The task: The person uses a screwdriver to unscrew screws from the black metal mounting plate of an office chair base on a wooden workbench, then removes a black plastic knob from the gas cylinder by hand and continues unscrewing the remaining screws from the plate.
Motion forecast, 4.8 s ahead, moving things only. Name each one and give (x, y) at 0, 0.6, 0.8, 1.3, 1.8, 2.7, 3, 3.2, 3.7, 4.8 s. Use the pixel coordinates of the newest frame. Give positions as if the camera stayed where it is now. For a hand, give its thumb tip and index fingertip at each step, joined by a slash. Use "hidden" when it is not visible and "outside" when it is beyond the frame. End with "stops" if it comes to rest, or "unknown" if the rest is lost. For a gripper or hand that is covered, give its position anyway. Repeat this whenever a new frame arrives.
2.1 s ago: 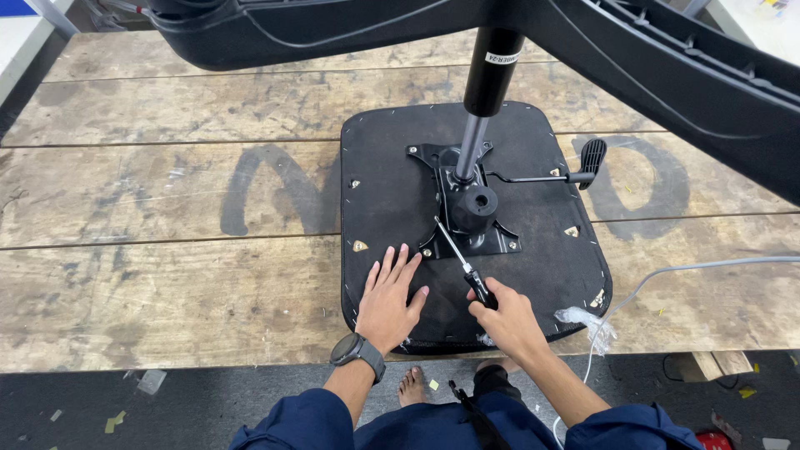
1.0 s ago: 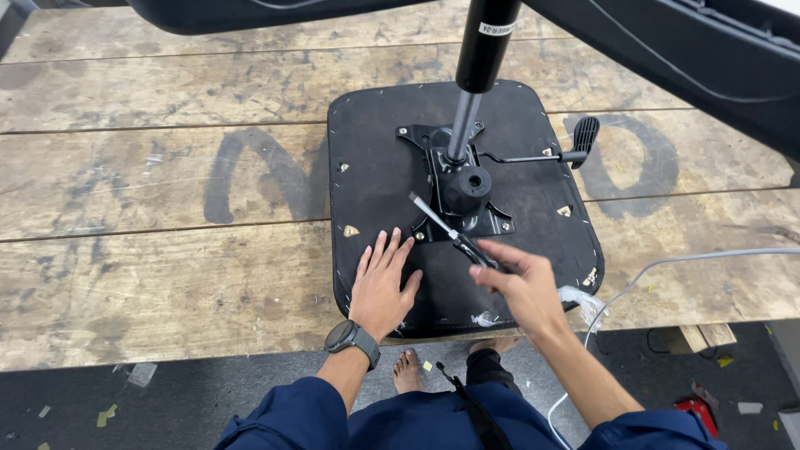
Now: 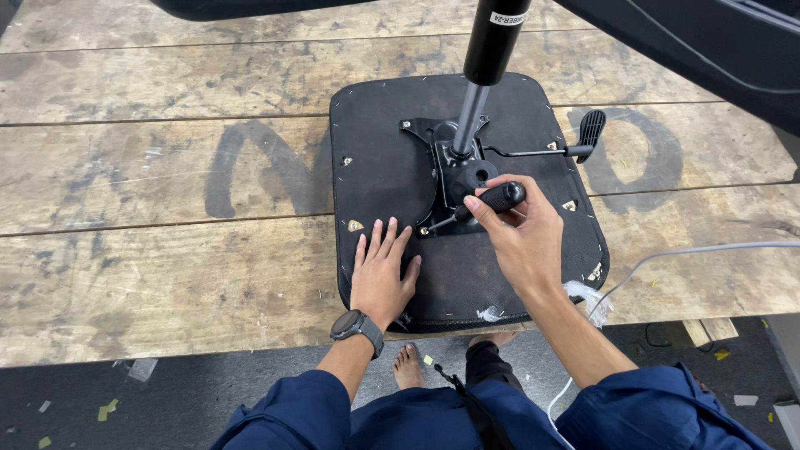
black-handled screwdriver: (478, 206) (471, 197) (472, 195) (465, 193) (455, 180) (445, 171) (442, 170) (442, 169) (451, 176) (438, 177)
right hand: (469, 201)/(485, 187) (460, 199)/(474, 183) (460, 196)/(476, 180) (453, 194)/(474, 165) (438, 176)/(466, 151) (418, 169)/(436, 140) (429, 169)/(434, 134) (425, 169)/(435, 138) (449, 160)/(455, 129) (419, 180)/(426, 148)

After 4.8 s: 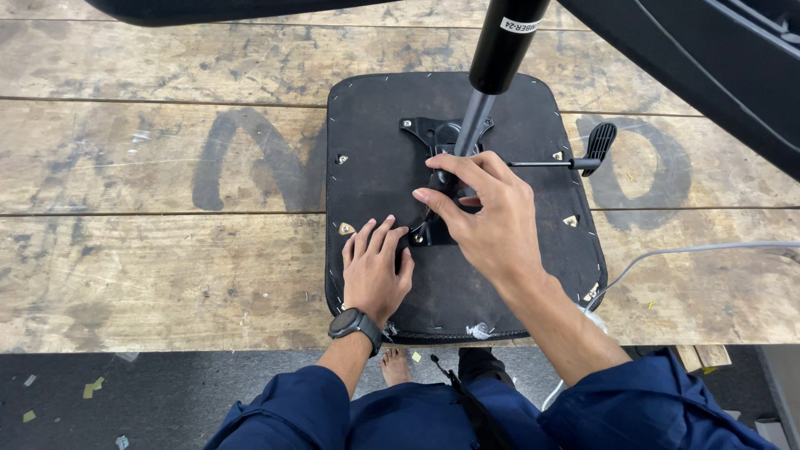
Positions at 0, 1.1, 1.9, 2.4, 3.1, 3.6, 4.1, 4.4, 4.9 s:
right hand: (418, 194)/(428, 160) (439, 203)/(436, 173) (388, 183)/(401, 215) (406, 175)/(452, 162) (418, 173)/(443, 181) (445, 188)/(430, 185) (457, 205)/(427, 202) (446, 212)/(429, 180) (427, 181)/(446, 188)

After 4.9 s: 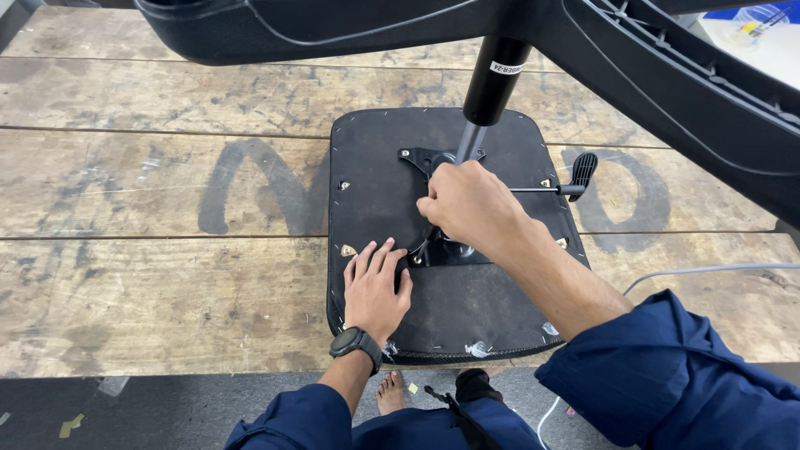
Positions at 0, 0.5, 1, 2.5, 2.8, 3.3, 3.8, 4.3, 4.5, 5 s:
left hand: (405, 274)/(400, 252) (404, 273)/(400, 251) (404, 273)/(400, 251) (402, 272)/(399, 250) (402, 272)/(399, 250) (403, 270)/(400, 248) (402, 270)/(399, 248) (402, 271)/(398, 250) (403, 269)/(399, 248) (457, 226)/(461, 181)
right hand: (423, 201)/(441, 208) (419, 221)/(434, 203) (436, 216)/(448, 215) (443, 222)/(451, 212) (433, 231)/(440, 206) (440, 220)/(455, 214) (444, 229)/(445, 220) (464, 233)/(441, 229) (426, 240)/(425, 208) (432, 172)/(445, 147)

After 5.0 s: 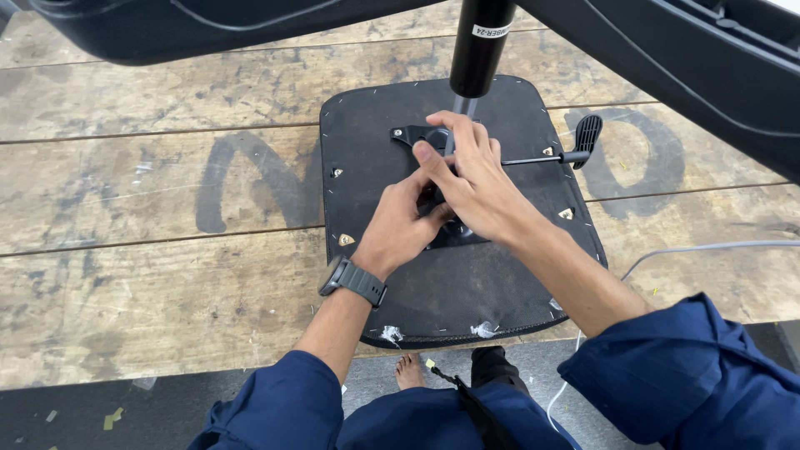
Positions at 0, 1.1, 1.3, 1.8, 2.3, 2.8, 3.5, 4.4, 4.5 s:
black-handled screwdriver: (431, 194) (417, 185) (411, 190) (402, 183) (410, 183) (405, 186) (421, 188) stops
left hand: (454, 208)/(456, 161) (434, 167)/(434, 172) (438, 173)/(410, 182) (418, 149)/(427, 160) (431, 157)/(423, 167) (439, 152)/(432, 175) (447, 150)/(433, 180) (437, 140)/(449, 174) (433, 133)/(442, 176)
right hand: (422, 153)/(437, 125) (444, 280)/(453, 286) (442, 281)/(452, 287) (442, 283)/(450, 287) (443, 285)/(449, 286) (446, 288)/(449, 287) stops

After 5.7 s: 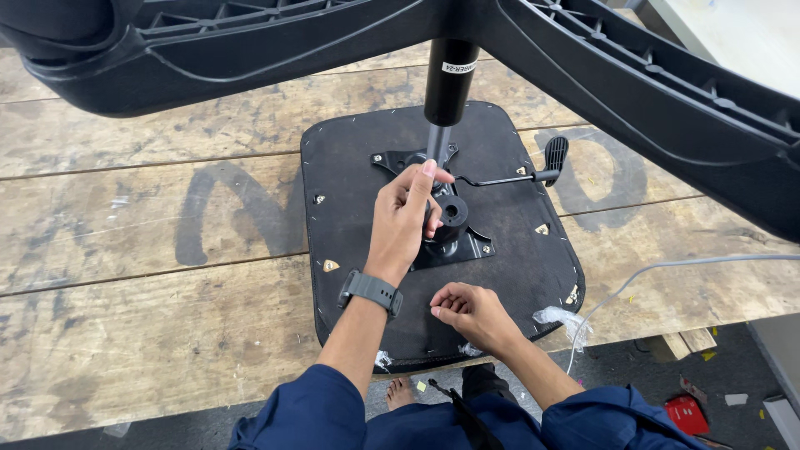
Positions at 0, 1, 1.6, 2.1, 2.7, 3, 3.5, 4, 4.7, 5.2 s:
black-handled screwdriver: (411, 214) (414, 218) (401, 221) (410, 221) (413, 209) (400, 200) (412, 219) (404, 210) (410, 212) (412, 218)
left hand: (428, 165)/(451, 188) (415, 162)/(441, 209) (386, 164)/(423, 199) (432, 159)/(442, 163) (424, 154)/(438, 189) (374, 155)/(402, 179) (433, 167)/(457, 176) (390, 157)/(420, 178) (427, 166)/(437, 147) (453, 182)/(461, 182)

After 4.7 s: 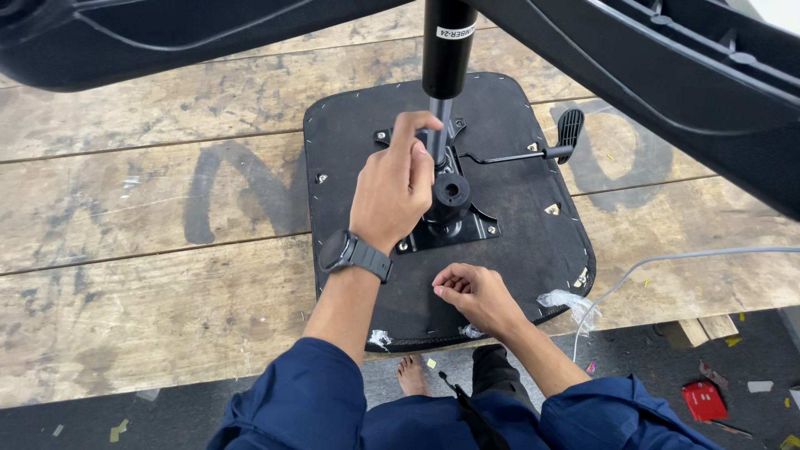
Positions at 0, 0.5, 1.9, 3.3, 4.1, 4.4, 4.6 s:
black-handled screwdriver: (405, 194) (407, 200) (419, 214) (412, 208) stops
left hand: (422, 145)/(432, 125) (448, 162)/(458, 162) (439, 198)/(451, 189) (421, 196)/(425, 173) (424, 198)/(404, 171) (417, 196)/(417, 173) (427, 202)/(409, 181)
right hand: (438, 291)/(438, 291) (439, 293)/(440, 291) (411, 224)/(412, 224) (400, 219)/(419, 196) (407, 208)/(413, 200) (403, 222)/(410, 202) (406, 220)/(403, 198)

